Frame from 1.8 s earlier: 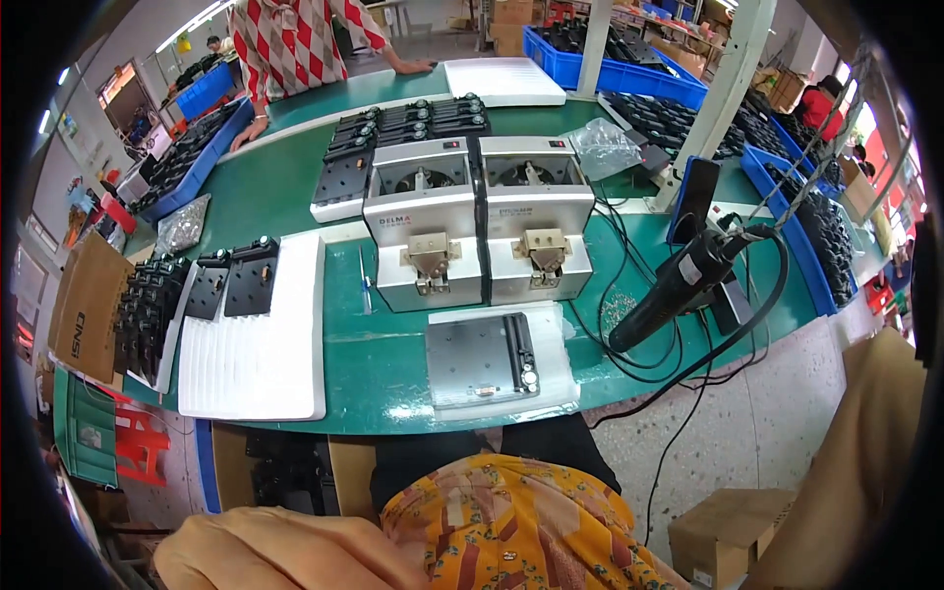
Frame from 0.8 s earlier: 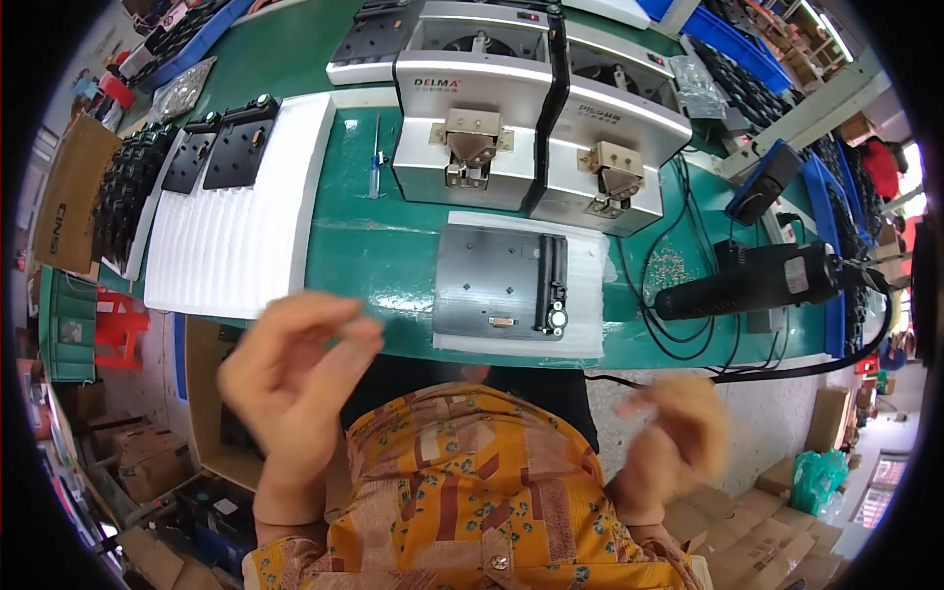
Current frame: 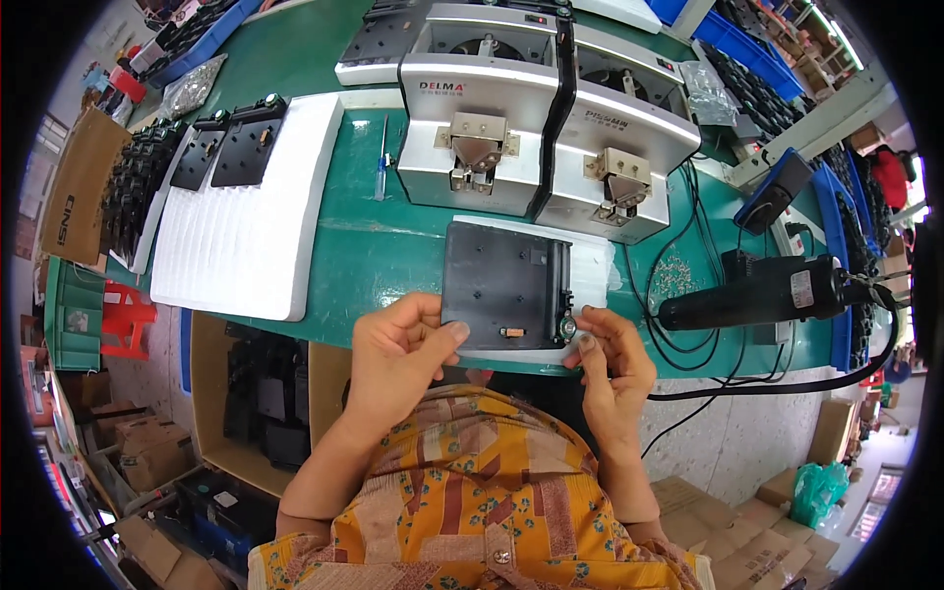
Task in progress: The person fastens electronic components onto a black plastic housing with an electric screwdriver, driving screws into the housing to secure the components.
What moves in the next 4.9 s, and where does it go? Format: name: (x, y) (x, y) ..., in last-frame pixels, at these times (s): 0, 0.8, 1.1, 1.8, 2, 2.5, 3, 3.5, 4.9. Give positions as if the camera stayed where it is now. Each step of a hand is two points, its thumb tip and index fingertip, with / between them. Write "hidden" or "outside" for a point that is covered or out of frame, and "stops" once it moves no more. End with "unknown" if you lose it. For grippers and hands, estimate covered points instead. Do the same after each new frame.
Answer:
black plastic housing with round component: (507, 288) (425, 348) (415, 357) (423, 337) (450, 329) (437, 309) (497, 319) (468, 301) (288, 400)
left hand: (459, 330)/(458, 315) (365, 368)/(375, 368) (360, 368)/(373, 367) (362, 349)/(373, 347) (379, 341)/(389, 333) (357, 319)/(369, 322) (413, 343)/(426, 325) (400, 328)/(413, 308) (313, 417)/(323, 410)
right hand: (586, 339)/(588, 314) (516, 334)/(518, 336) (496, 339)/(503, 351) (512, 325)/(515, 339) (525, 328)/(525, 343) (510, 309)/(497, 320) (575, 329)/(563, 335) (561, 309)/(549, 318) (331, 392)/(334, 387)

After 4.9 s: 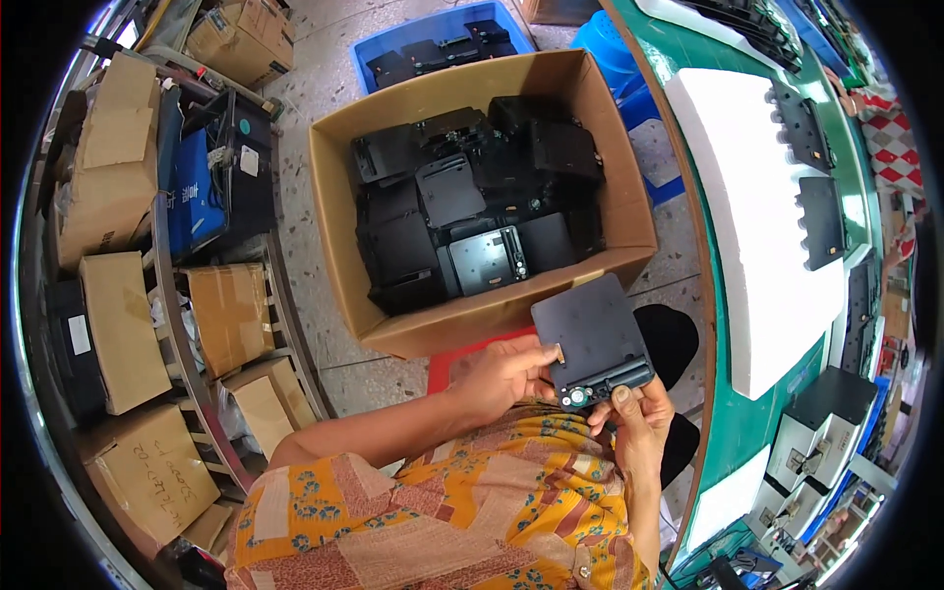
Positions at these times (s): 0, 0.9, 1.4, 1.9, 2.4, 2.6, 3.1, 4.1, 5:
black plastic housing with round component: (593, 339) (530, 266) (503, 190) (494, 252) (493, 258) (493, 258) (493, 258) hidden hidden
left hand: (552, 348)/(566, 356) (457, 161)/(516, 207) (486, 168)/(484, 159) (506, 235)/(521, 228) (499, 243)/(513, 215) (488, 248)/(503, 217) (538, 318)/(543, 313) (660, 365)/(664, 334) (662, 372)/(624, 353)
right hand: (620, 385)/(615, 375) (576, 331)/(571, 307) (588, 323)/(591, 303) (629, 397)/(631, 387) (628, 402)/(629, 395) (624, 407)/(626, 400) (632, 379)/(622, 375) (677, 389)/(675, 358) (675, 400)/(677, 381)

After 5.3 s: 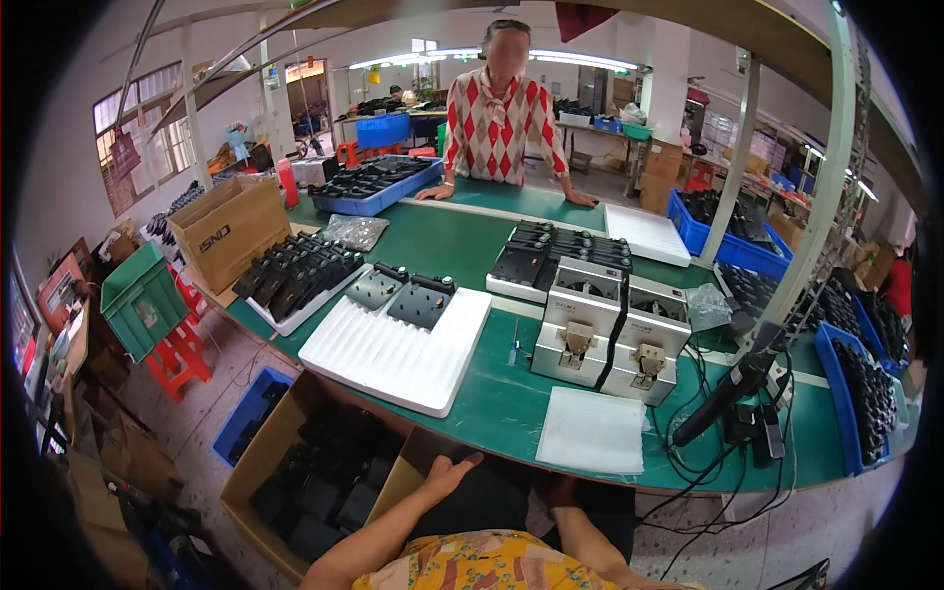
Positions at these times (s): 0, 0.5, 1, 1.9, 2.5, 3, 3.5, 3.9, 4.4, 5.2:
black plastic housing with round component: (422, 301) (422, 301) (422, 301) (422, 301) (422, 301) (422, 301) (422, 301) (430, 297) (434, 290) (602, 432)
left hand: (480, 456)/(463, 469) (485, 431)/(483, 420) unknown
right hand: (570, 452)/(557, 445) (573, 451)/(553, 440) (564, 441)/(548, 432) (571, 439)/(558, 436) (543, 458)/(532, 459) (528, 479)/(522, 481) (557, 524)/(553, 520) (579, 538)/(577, 533) (638, 529)/(626, 533) (727, 413)/(653, 453)

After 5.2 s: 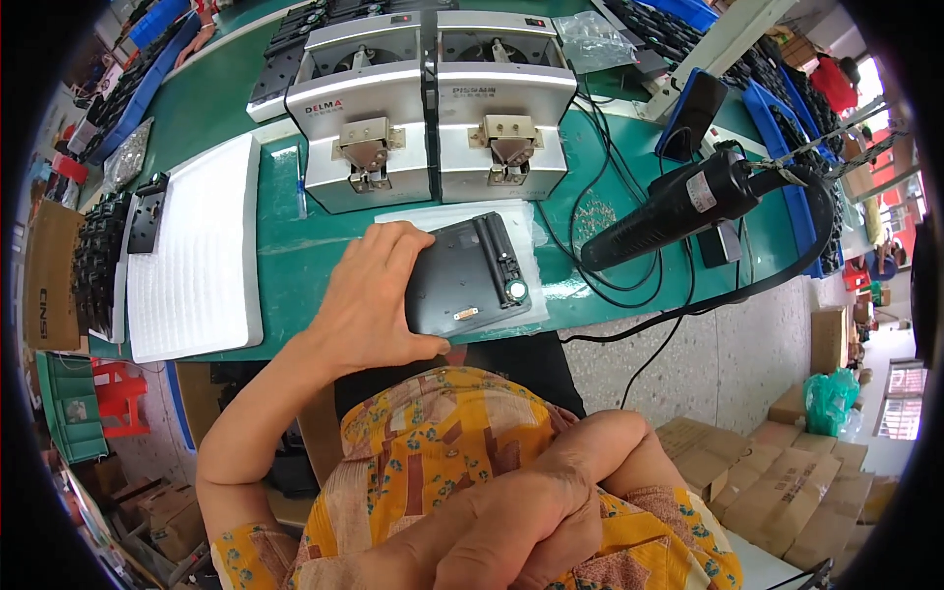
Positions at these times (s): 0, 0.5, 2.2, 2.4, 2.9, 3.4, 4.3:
left hand: (435, 338)/(428, 244) (330, 561)/(311, 539) outside/(500, 589) outside outside outside (274, 458)/(267, 446)

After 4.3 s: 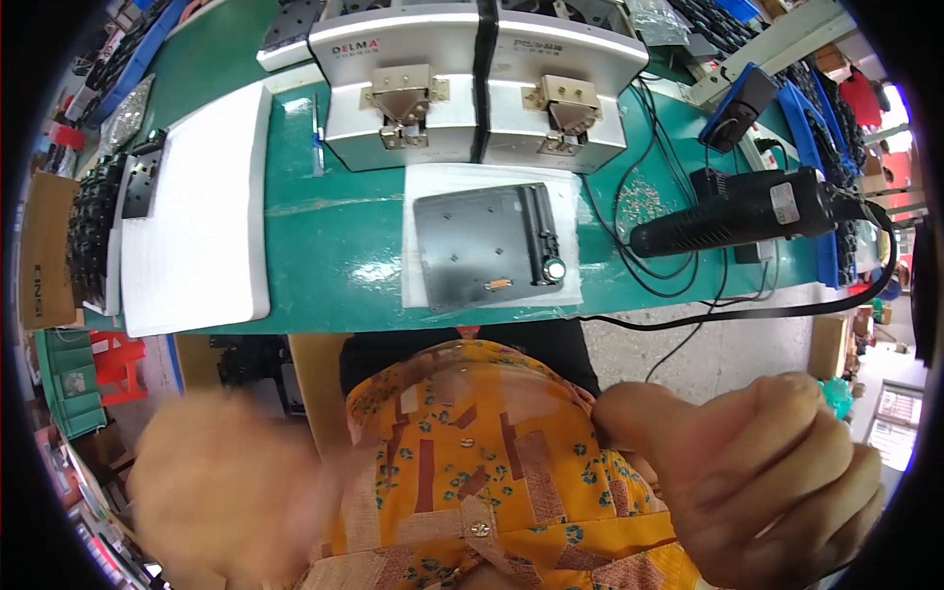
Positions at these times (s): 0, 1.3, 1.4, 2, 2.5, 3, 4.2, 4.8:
black electric screwdriver: (733, 214) (733, 214) (733, 214) (733, 214) (733, 214) (733, 214) (770, 228) (773, 270)
left hand: (305, 450)/(300, 439) (419, 282)/(414, 217) (416, 277)/(414, 221) (409, 300)/(418, 279) (404, 314)/(416, 301) (420, 315)/(413, 307) (372, 397)/(376, 401) (369, 430)/(369, 397)
right hand: outside/(775, 572) (569, 324)/(585, 313) (567, 315)/(582, 299) (562, 292)/(564, 249) (553, 293)/(561, 258) (541, 292)/(559, 259) (756, 242)/(755, 191) (777, 305)/(761, 233)

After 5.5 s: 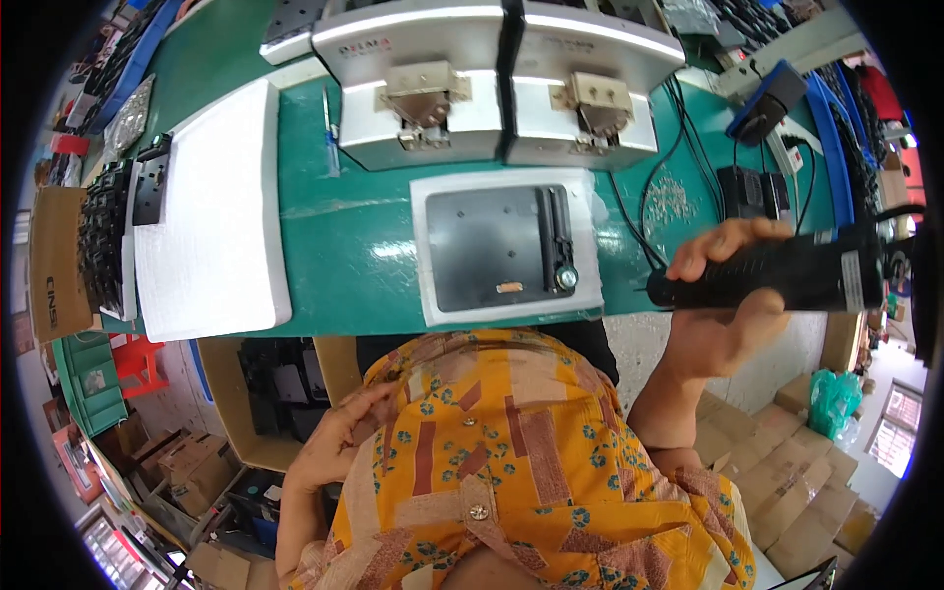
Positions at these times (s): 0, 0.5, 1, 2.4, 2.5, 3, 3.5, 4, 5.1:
black electric screwdriver: (767, 271) (714, 134) (543, 28) (516, 28) (517, 25) (659, 144) (746, 245) (725, 270) (733, 289)
left hand: (394, 438)/(393, 395) (395, 454)/(402, 399) (391, 446)/(398, 400) (392, 437)/(399, 394) (392, 436)/(400, 393) (394, 439)/(399, 387) (426, 353)/(427, 333) (541, 270)/(547, 249) (539, 328)/(553, 312)
right hand: (784, 316)/(762, 215) (914, 293)/outside (799, 141)/outside (747, 154)/outside (743, 154)/outside (837, 295)/(618, 28) (831, 344)/(773, 171) (832, 391)/(781, 195) (814, 403)/(779, 229)

